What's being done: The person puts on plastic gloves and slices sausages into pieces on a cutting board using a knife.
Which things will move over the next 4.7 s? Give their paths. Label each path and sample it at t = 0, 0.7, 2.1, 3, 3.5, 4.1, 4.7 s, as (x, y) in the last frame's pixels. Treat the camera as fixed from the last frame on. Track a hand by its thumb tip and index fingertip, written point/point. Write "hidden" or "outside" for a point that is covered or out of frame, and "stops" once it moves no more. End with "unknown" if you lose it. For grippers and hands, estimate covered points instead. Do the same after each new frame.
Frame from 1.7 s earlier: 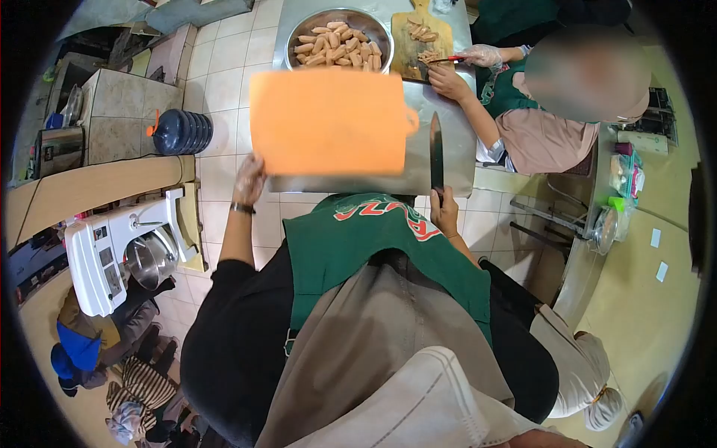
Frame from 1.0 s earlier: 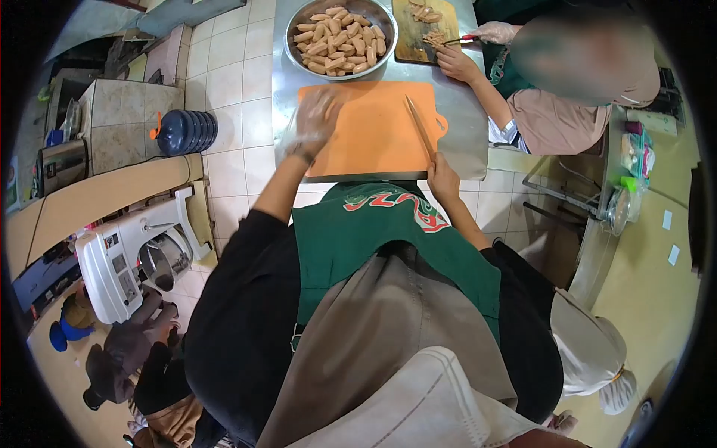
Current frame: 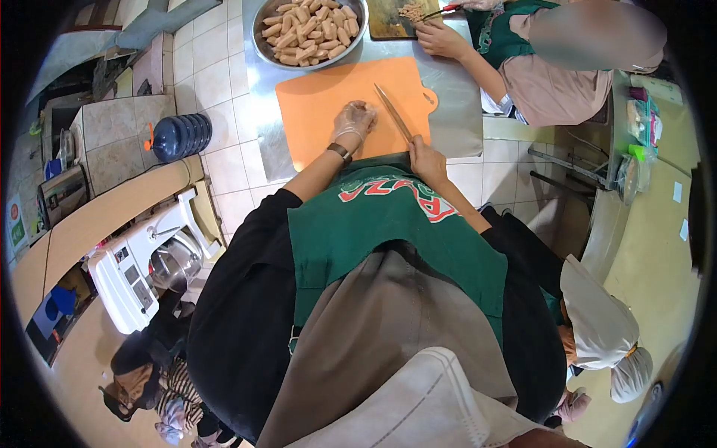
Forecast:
black-handled kitchen knife: (398, 119) (391, 114) (381, 126) stops
left hand: (374, 112)/(367, 103) (358, 102)/(363, 108) (334, 74)/(350, 72) (297, 64)/(326, 41) (307, 74)/(353, 47) (319, 73)/(365, 52) (341, 85)/(372, 66)
right hand: (410, 145)/(415, 143) (402, 138)/(406, 135) (335, 147)/(331, 143) (360, 126)/(359, 114) (355, 108)/(363, 114) (332, 177)/(338, 175) (357, 120)/(358, 118)

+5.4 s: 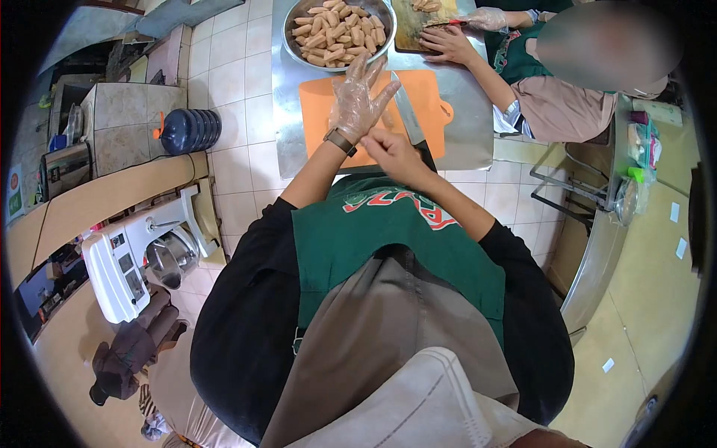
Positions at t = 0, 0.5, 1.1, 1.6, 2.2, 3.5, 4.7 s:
left hand: (396, 89)/(379, 58) (353, 62)/(376, 54) (391, 118)/(385, 111) (397, 116)/(392, 112) (397, 116)/(391, 113) (397, 123)/(397, 117) (406, 119)/(400, 118)
right hand: (365, 139)/(368, 148) (361, 154)/(362, 150) (413, 131)/(423, 119) (412, 141)/(418, 140) (409, 142)/(415, 142) (423, 150)/(430, 149) (412, 144)/(418, 140)

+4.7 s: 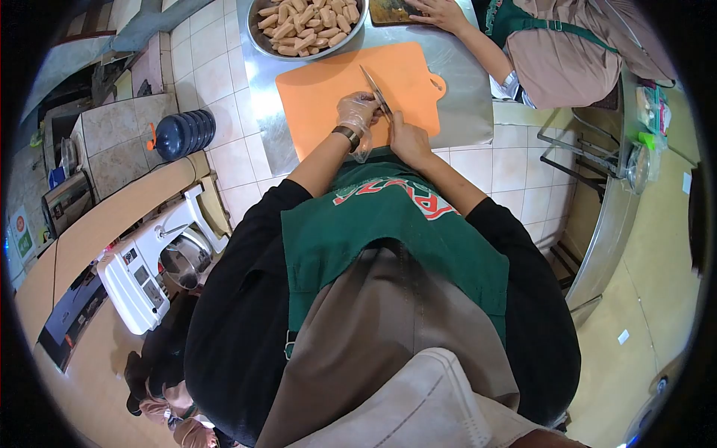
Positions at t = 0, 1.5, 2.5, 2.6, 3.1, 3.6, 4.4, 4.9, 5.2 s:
black-handled kitchen knife: (382, 103) (400, 102) (390, 104) (388, 103) (398, 121) (394, 110) (400, 94) (391, 99) (388, 100)
pale sausage: hidden (374, 82) (382, 102) stops
left hand: (383, 100)/(377, 99) (376, 73)/(372, 68) (383, 96)/(377, 95) (382, 97)/(377, 96) (379, 97)/(376, 95) (374, 111)/(382, 105) (375, 97)/(375, 92) (379, 90)/(372, 88) (380, 91)/(375, 90)
right hand: (392, 126)/(398, 121) (410, 125)/(417, 123) (401, 130)/(407, 128) (399, 129)/(406, 128) (410, 146)/(416, 142) (406, 136)/(413, 133) (409, 116)/(415, 109) (399, 124)/(407, 122) (398, 125)/(405, 123)

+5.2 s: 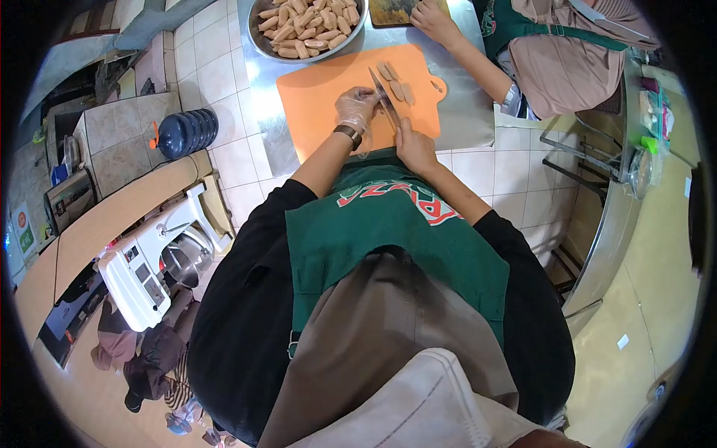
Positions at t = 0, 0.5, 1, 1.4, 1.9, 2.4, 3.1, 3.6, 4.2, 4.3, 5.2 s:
black-handled kitchen knife: (388, 104) (386, 100) (394, 122) (402, 100) (405, 106) (397, 100) (404, 104) (393, 105) (386, 102) (386, 100) (400, 106)
pale sausage: hidden hidden hidden hidden hidden hidden (378, 72) (378, 102) stops
left hand: (380, 95)/(375, 94) (382, 93)/(378, 92) (376, 96)/(374, 93) (374, 94)/(374, 90) (383, 88)/(379, 86) (326, 23)/(326, 15) (383, 76)/(382, 70) (377, 94)/(368, 89) (379, 93)/(373, 91) (378, 92)/(373, 90) (377, 109)/(377, 104)
right hand: (397, 130)/(405, 128) (391, 123)/(400, 119) (406, 147)/(411, 140) (413, 125)/(420, 124) (413, 130)/(421, 129) (408, 123)/(415, 119) (414, 126)/(420, 122) (406, 128)/(413, 126) (401, 129)/(406, 127) (401, 128)/(407, 125) (412, 131)/(418, 127)

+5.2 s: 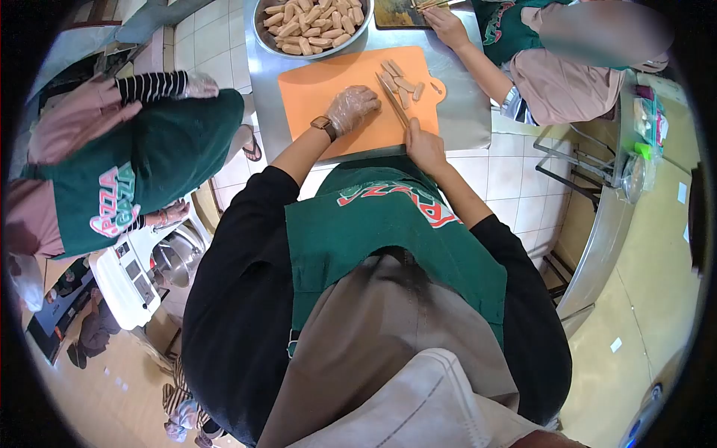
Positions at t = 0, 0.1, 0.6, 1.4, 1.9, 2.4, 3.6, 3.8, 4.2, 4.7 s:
black-handled kitchen knife: (397, 108) (396, 107) (388, 105) (382, 107) (376, 102) (391, 100) (392, 107) (387, 107) (381, 107) (377, 104)
left hand: (374, 110)/(375, 104) (373, 107)/(374, 101) (375, 99)/(368, 97) (374, 100)/(369, 98) (375, 100)/(370, 97) (375, 95)/(370, 94) (370, 94)/(366, 86) (373, 99)/(368, 94) stops
right hand: (408, 133)/(414, 129) (407, 131)/(413, 127) (397, 131)/(403, 127) (391, 133)/(398, 131) (388, 130)/(393, 124) (404, 126)/(410, 123) (406, 129)/(411, 127) (401, 131)/(406, 129) (394, 136)/(400, 131) (388, 129)/(394, 125)

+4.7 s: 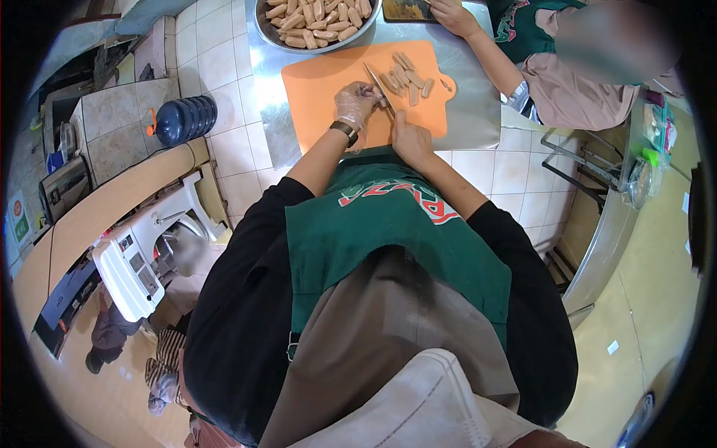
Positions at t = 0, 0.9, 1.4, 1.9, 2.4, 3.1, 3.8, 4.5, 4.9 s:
pale sausage: hidden hidden hidden hidden hidden hidden (308, 11) (373, 99) (374, 98)
left hand: (381, 95)/(375, 90) (374, 98)/(371, 93) (372, 92)/(368, 91) (372, 93)/(368, 91) (372, 94)/(368, 91) (350, 74)/(344, 69) (319, 15)/(311, 7) (371, 91)/(364, 87) (371, 92)/(365, 90)
right hand: (395, 126)/(401, 122) (406, 133)/(413, 131) (400, 134)/(406, 131) (393, 133)/(401, 131) (385, 124)/(392, 118) (406, 136)/(412, 131) (410, 126)/(415, 123) (395, 129)/(402, 127) (393, 130)/(400, 127)

